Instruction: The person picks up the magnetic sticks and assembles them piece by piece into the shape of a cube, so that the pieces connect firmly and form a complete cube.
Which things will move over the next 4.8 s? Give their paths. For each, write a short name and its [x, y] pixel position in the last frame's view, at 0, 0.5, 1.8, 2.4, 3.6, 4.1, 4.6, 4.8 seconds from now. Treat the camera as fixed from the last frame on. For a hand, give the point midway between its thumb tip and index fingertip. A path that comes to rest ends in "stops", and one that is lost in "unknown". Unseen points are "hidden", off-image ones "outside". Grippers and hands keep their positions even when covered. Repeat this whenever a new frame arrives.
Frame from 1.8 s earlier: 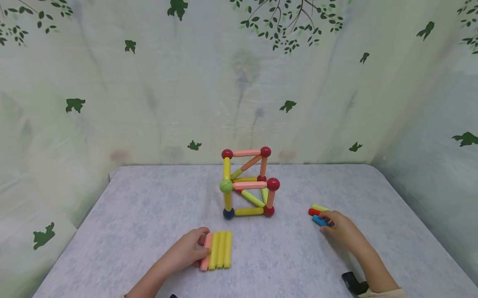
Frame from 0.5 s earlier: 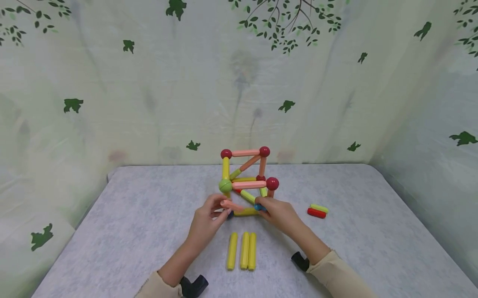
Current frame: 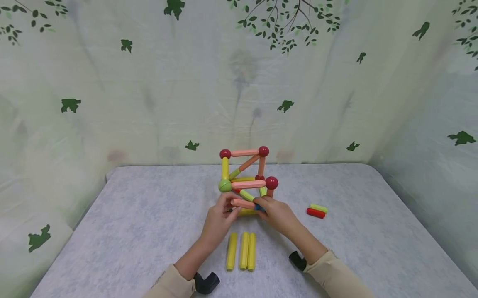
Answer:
long pink magnetic stick: [243, 204] [242, 201] [240, 194] [232, 188] hidden hidden hidden hidden
short blue magnetic stick: [259, 208] [258, 205] [257, 204] [242, 204] [230, 200] [226, 198] stops
left hand: [233, 203] [225, 200] [218, 181] [211, 166] [234, 188] [216, 186] stops
right hand: [247, 209] [243, 206] [259, 186] [244, 190] [271, 177] [261, 192] [257, 208] [245, 228]

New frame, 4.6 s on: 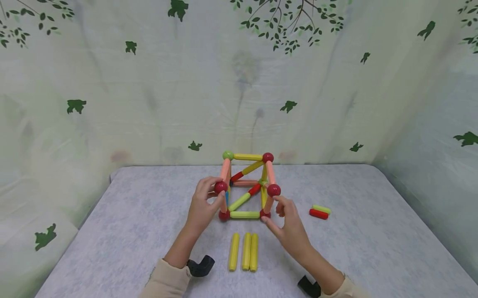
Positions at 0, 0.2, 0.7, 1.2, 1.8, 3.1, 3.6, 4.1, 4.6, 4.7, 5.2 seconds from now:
long yellow magnetic stick: [254, 252] [254, 252] [256, 247] [251, 192] stops
long yellow magnetic stick: [235, 252] [235, 252] [235, 252] [235, 252] [235, 252] [235, 252] [234, 252] [225, 254] [227, 231] [228, 228] [238, 214]
short red magnetic stick: [319, 214] [319, 214] [319, 214] [319, 214] [319, 214] hidden [318, 214] [319, 216] [293, 216] [283, 219] [256, 213]
left hand: [217, 186] [217, 186] [217, 186] [217, 186] [217, 187] [215, 207] [231, 243] [227, 242] [222, 224] [221, 223] [227, 213]
right hand: [259, 209] [247, 229] [246, 243] [241, 196] [241, 191] [278, 193] [306, 213] [308, 217] [281, 217] [272, 220] [249, 216]

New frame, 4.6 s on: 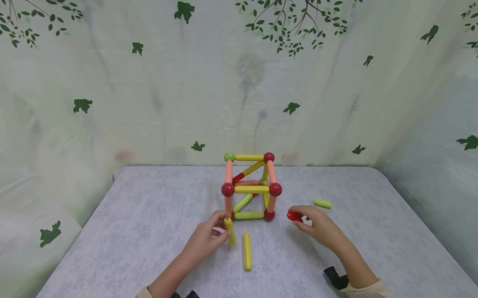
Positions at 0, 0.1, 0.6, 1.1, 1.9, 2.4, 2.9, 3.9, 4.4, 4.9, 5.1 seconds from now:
magnetic stick-and-ball cube frame: [250, 187] [250, 187] [250, 187] [250, 187] [251, 188] [251, 188] [252, 187] [264, 191] stops
long yellow magnetic stick: [252, 190] [252, 190] [252, 190] [252, 190] [251, 189] [252, 189] [253, 189] [265, 194] stops
long yellow magnetic stick: [230, 231] [231, 228] [240, 214] [245, 208] [245, 200] [246, 200] [246, 200] [258, 205] stops
long yellow magnetic stick: [247, 251] [247, 251] [247, 251] [247, 251] [247, 251] [247, 251] [247, 251] [247, 251] [241, 254] [242, 236] [242, 224]
short red magnetic stick: [295, 217] [285, 220] [258, 213] [260, 211] [259, 208] [259, 208] [262, 209] [274, 215] stops
short light green magnetic stick: [323, 204] [323, 204] [323, 204] [323, 204] [323, 204] [323, 204] [323, 204] [323, 204] [323, 207] [305, 180] [288, 181]
left hand: [224, 224] [224, 223] [230, 213] [234, 208] [225, 192] [225, 191] [225, 189] [238, 224] [241, 245] [241, 227] [238, 215]
right hand: [284, 218] [275, 220] [251, 216] [247, 214] [245, 208] [246, 206] [266, 191] [306, 190] [310, 207] [294, 178] [279, 178]

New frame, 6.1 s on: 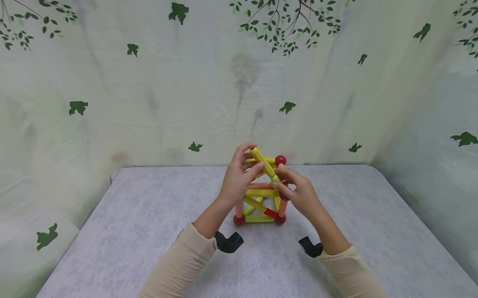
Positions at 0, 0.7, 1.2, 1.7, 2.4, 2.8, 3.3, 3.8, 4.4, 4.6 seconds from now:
magnetic stick-and-ball cube frame: [261, 190] [260, 190] [261, 190] [261, 191] [261, 190] [261, 191] [262, 191] [277, 191] [299, 205] [299, 205]
long yellow magnetic stick: [262, 194] [262, 194] [262, 194] [261, 193] [261, 193] [262, 193] [263, 194] [282, 195] [305, 210] [305, 210]
long yellow magnetic stick: [255, 204] [255, 204] [255, 204] [255, 205] [255, 204] [255, 204] [256, 205] [272, 207] [295, 221] [295, 221]
long yellow magnetic stick: [263, 162] [254, 163] [251, 190] stops
short red magnetic stick: [271, 214] [271, 213] [271, 214] [271, 214] [271, 213] [271, 214] [273, 214] [286, 217] [309, 230] [309, 230]
short light green magnetic stick: [276, 181] hidden hidden [273, 182] [273, 181] [273, 182] [274, 182] [293, 184] [315, 198] [315, 198]
left hand: [253, 155] [236, 165] [239, 167] [233, 169] [227, 183] [232, 194] [231, 191] [242, 186] [261, 198] [255, 195]
right hand: [266, 179] [254, 170] [254, 174] [269, 165] [277, 171] [275, 172] [276, 171] [294, 173] [315, 185] [316, 185]

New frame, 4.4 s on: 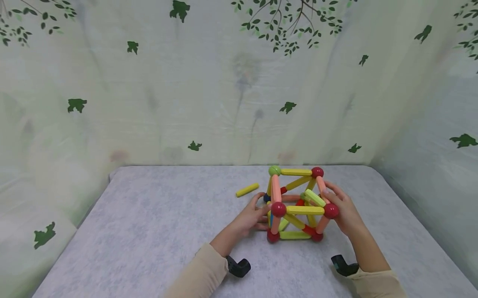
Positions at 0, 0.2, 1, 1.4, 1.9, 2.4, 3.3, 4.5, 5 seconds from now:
long yellow magnetic stick: [247, 190] [247, 190] [245, 184] [271, 172] [293, 181] stops
left hand: [261, 198] [254, 194] [235, 185] [256, 168] [274, 172] [275, 170] [287, 183] [274, 171] [265, 175]
right hand: [315, 185] [316, 185] [303, 194] [301, 195] [301, 195] [302, 194] [302, 195] [294, 188] [287, 189]

